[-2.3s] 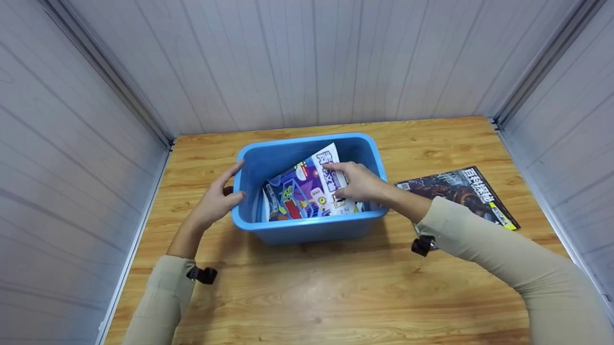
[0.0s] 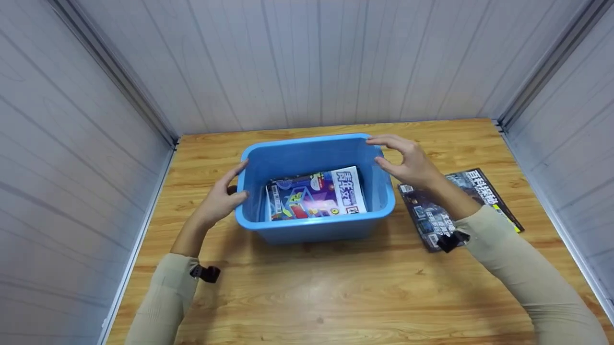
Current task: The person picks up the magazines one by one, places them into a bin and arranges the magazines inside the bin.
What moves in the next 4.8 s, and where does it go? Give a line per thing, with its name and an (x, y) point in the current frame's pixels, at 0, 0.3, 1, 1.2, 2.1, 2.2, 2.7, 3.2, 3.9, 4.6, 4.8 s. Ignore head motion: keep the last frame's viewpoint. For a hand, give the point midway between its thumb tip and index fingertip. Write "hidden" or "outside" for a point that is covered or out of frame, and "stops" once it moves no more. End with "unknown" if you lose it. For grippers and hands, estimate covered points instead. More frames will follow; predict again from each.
right hand: (368, 150) (382, 148) (411, 153) (420, 155) (451, 164) (456, 164) (470, 167) (476, 181) (476, 189) (473, 194) (474, 194)

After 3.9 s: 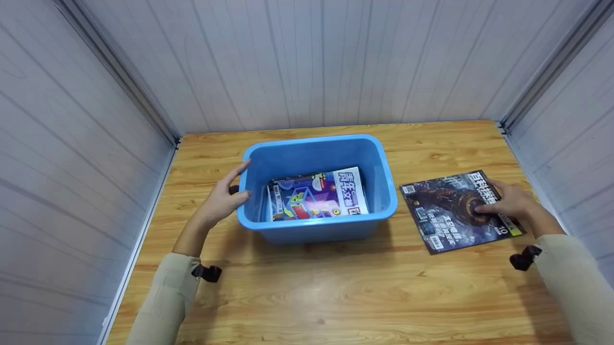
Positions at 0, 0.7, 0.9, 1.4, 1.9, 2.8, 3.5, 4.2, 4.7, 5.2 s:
dark sci-fi cover magazine: (460, 210) (460, 210) (460, 210) (458, 209) (453, 209) (454, 196) (457, 182) (456, 161) (457, 145) (454, 150)
right hand: (479, 191) (475, 196) (476, 196) (477, 196) (476, 196) (479, 177) (487, 166) (494, 149) (497, 134) (498, 135)

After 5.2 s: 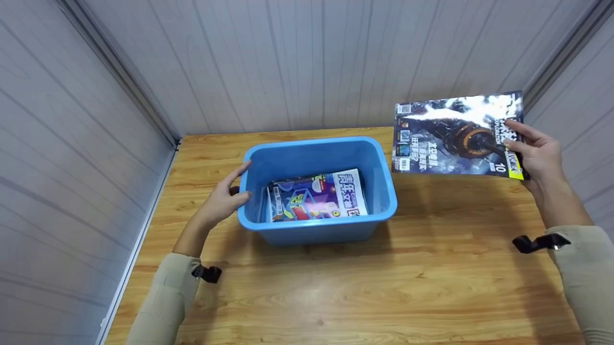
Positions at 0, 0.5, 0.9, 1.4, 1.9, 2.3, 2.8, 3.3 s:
left hand: (248, 176) (268, 182) (283, 168) (301, 155) (323, 149) (336, 143) (354, 142) (367, 131)

